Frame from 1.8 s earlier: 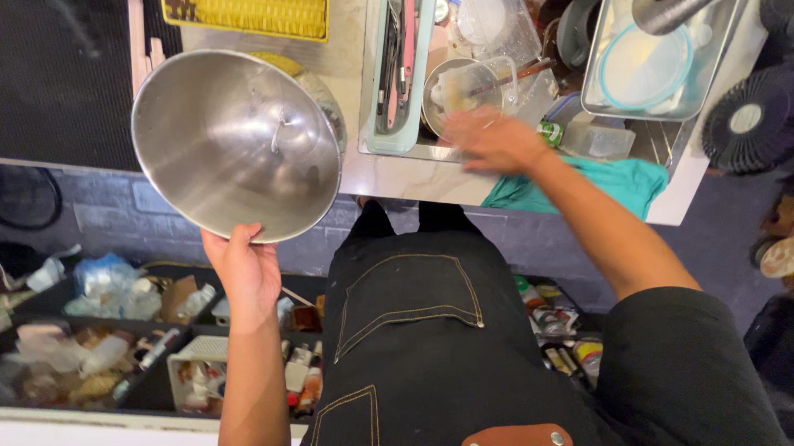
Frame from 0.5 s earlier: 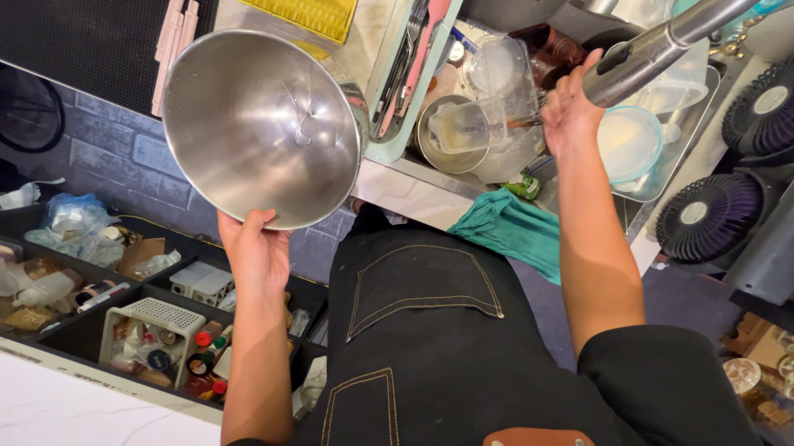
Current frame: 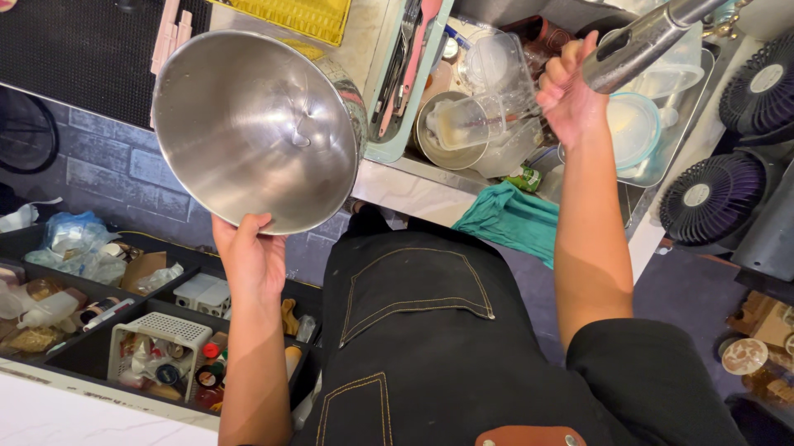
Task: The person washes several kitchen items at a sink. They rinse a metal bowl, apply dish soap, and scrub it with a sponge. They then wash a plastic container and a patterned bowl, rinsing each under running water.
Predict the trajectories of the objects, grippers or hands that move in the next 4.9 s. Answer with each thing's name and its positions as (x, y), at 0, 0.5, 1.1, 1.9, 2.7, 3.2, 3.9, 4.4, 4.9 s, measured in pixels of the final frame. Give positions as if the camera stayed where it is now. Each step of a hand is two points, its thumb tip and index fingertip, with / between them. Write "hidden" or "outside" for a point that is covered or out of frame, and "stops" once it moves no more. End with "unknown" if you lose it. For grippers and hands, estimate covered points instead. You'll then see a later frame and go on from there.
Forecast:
stainless steel mixing bowl: (256, 133) (233, 131) (218, 133) (268, 136) (320, 131) (519, 134) (580, 97) (572, 109) (572, 112)
steel faucet spray head: (629, 53) (629, 53) (629, 53) (629, 53) (629, 53) (629, 53) (629, 53) (654, 49) (656, 45)
left hand: (264, 216)/(235, 178) (235, 211)/(210, 173) (213, 213)/(192, 176) (269, 220)/(240, 183) (311, 212)/(283, 177) (451, 184)/(428, 128) (511, 147)/(500, 85) (509, 154)/(492, 94) (508, 158)/(493, 95)
right hand: (594, 32)/(573, 60) (562, 133)/(571, 111) (376, 136)/(392, 95) (474, 133)/(494, 89) (553, 46)/(551, 61) (585, 94)/(562, 94) (660, 64)/(735, 5) (603, 53)/outside (615, 40)/(671, 7)

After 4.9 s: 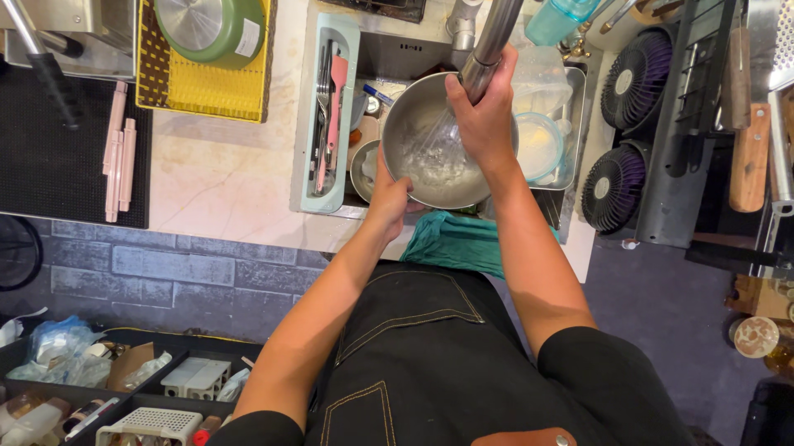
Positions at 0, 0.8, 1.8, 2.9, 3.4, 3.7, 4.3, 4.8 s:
stainless steel mixing bowl: (444, 140) (440, 146) (367, 195) (177, 196) (185, 197) stops
teal soap pump bottle: (557, 20) (557, 20) outside (553, 102) (359, 253) (230, 264) (140, 255) (142, 252)
steel faucet spray head: (476, 77) (459, 95) stops
left hand: (411, 188)/(388, 137) (409, 191)/(384, 143) (337, 244)/(314, 199) (157, 251)/(111, 248) (339, 295)/(320, 221) (259, 297)/(215, 223) (178, 280)/(111, 213) (162, 292)/(110, 216)
right hand: (449, 79)/(487, 46) (539, 68)/(502, 44) (524, 26)/outside (527, 128)/(587, 97) (345, 288)/(364, 220) (209, 284)/(210, 248) (124, 300)/(100, 231) (156, 279)/(134, 226)

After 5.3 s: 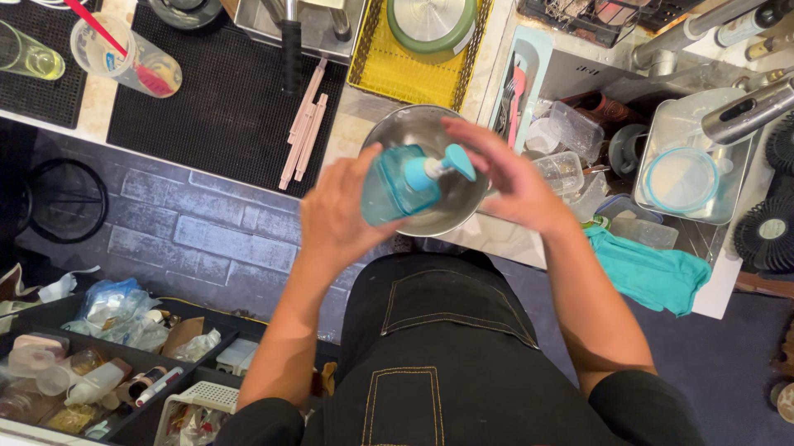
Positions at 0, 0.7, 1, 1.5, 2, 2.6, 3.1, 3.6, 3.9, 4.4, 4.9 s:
teal soap pump bottle: (401, 185) (362, 188) (360, 194) (335, 193) (354, 189) (412, 222) (441, 224) (447, 253) (446, 254) (445, 249) (435, 246)
left hand: (401, 218)/(378, 144) (365, 209)/(355, 165) (367, 208)/(352, 172) (341, 208)/(320, 167) (369, 210)/(315, 172) (423, 261)/(381, 168) (449, 257)/(416, 193) (459, 295)/(419, 219) (462, 296)/(420, 221) (460, 291)/(416, 216) (458, 293)/(408, 218)
right hand: (479, 211)/(453, 133) (370, 120)/(341, 139) (360, 139)/(327, 149) (356, 134)/(342, 144) (386, 188)/(426, 131) (409, 245)/(443, 156) (409, 261)/(458, 178) (432, 266)/(467, 200) (434, 263)/(463, 197) (430, 258)/(458, 197) (427, 232)/(446, 192)

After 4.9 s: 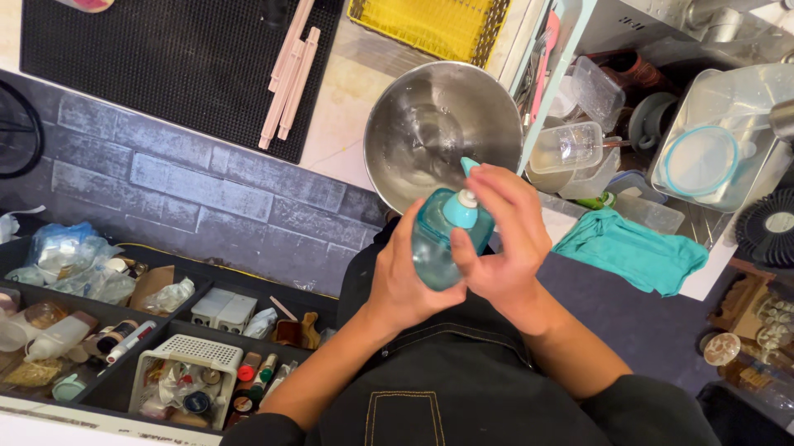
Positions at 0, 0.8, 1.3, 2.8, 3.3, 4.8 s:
teal soap pump bottle: (449, 237) (462, 243) (467, 242) (426, 261) (577, 258) outside
left hand: (465, 283)/(417, 199) (479, 281)/(435, 197) (483, 284)/(441, 196) (449, 288)/(399, 214) (564, 307)/(598, 238) (540, 284)/(555, 230)
right hand: (447, 225)/(472, 178) (490, 223)/(486, 190) (497, 220)/(492, 195) (442, 236)/(446, 212) (563, 294)/(625, 208) outside

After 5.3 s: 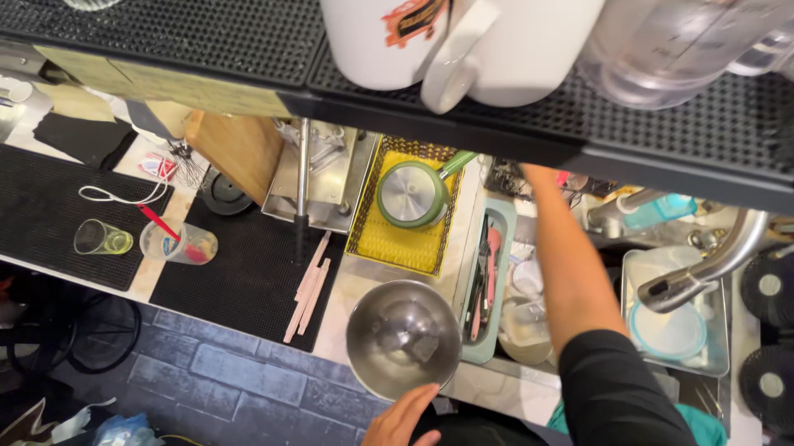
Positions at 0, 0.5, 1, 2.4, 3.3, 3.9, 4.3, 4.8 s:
stainless steel mixing bowl: (403, 339) (403, 339) (420, 311) (424, 314) (422, 314) (416, 314) (424, 315) (423, 315)
red mesh scrubber: (587, 186) (605, 211) (402, 296) (427, 336) (421, 341) (434, 310) (423, 297) (397, 301)
left hand: (437, 433)/(433, 386) (387, 316)/(373, 284) (378, 284)/(380, 261) (390, 283)/(385, 257) (385, 284)/(374, 252) (381, 286)/(375, 254) (384, 285)/(380, 254) (381, 286)/(382, 261)
right hand: (540, 128)/(546, 122) (651, 222)/(630, 203) (423, 313)/(411, 296) (415, 317)/(426, 321) (408, 335)/(409, 325) (427, 323)/(431, 316) (414, 308)/(415, 308) (394, 325)/(393, 321)

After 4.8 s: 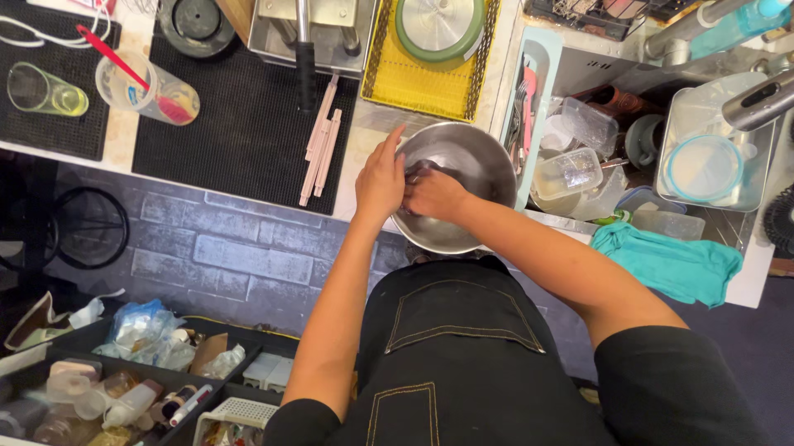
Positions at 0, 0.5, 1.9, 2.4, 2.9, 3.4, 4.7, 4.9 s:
red mesh scrubber: (416, 177) (415, 180) (423, 222) (435, 163) (426, 218) (424, 165) (408, 175) (444, 211)
right hand: (414, 203)/(412, 199) (423, 188)/(420, 164) (412, 217)/(413, 212) (419, 188)/(421, 181) (421, 209)/(420, 205) (422, 186)/(420, 178) (417, 184)/(410, 178) (426, 181)/(421, 177)

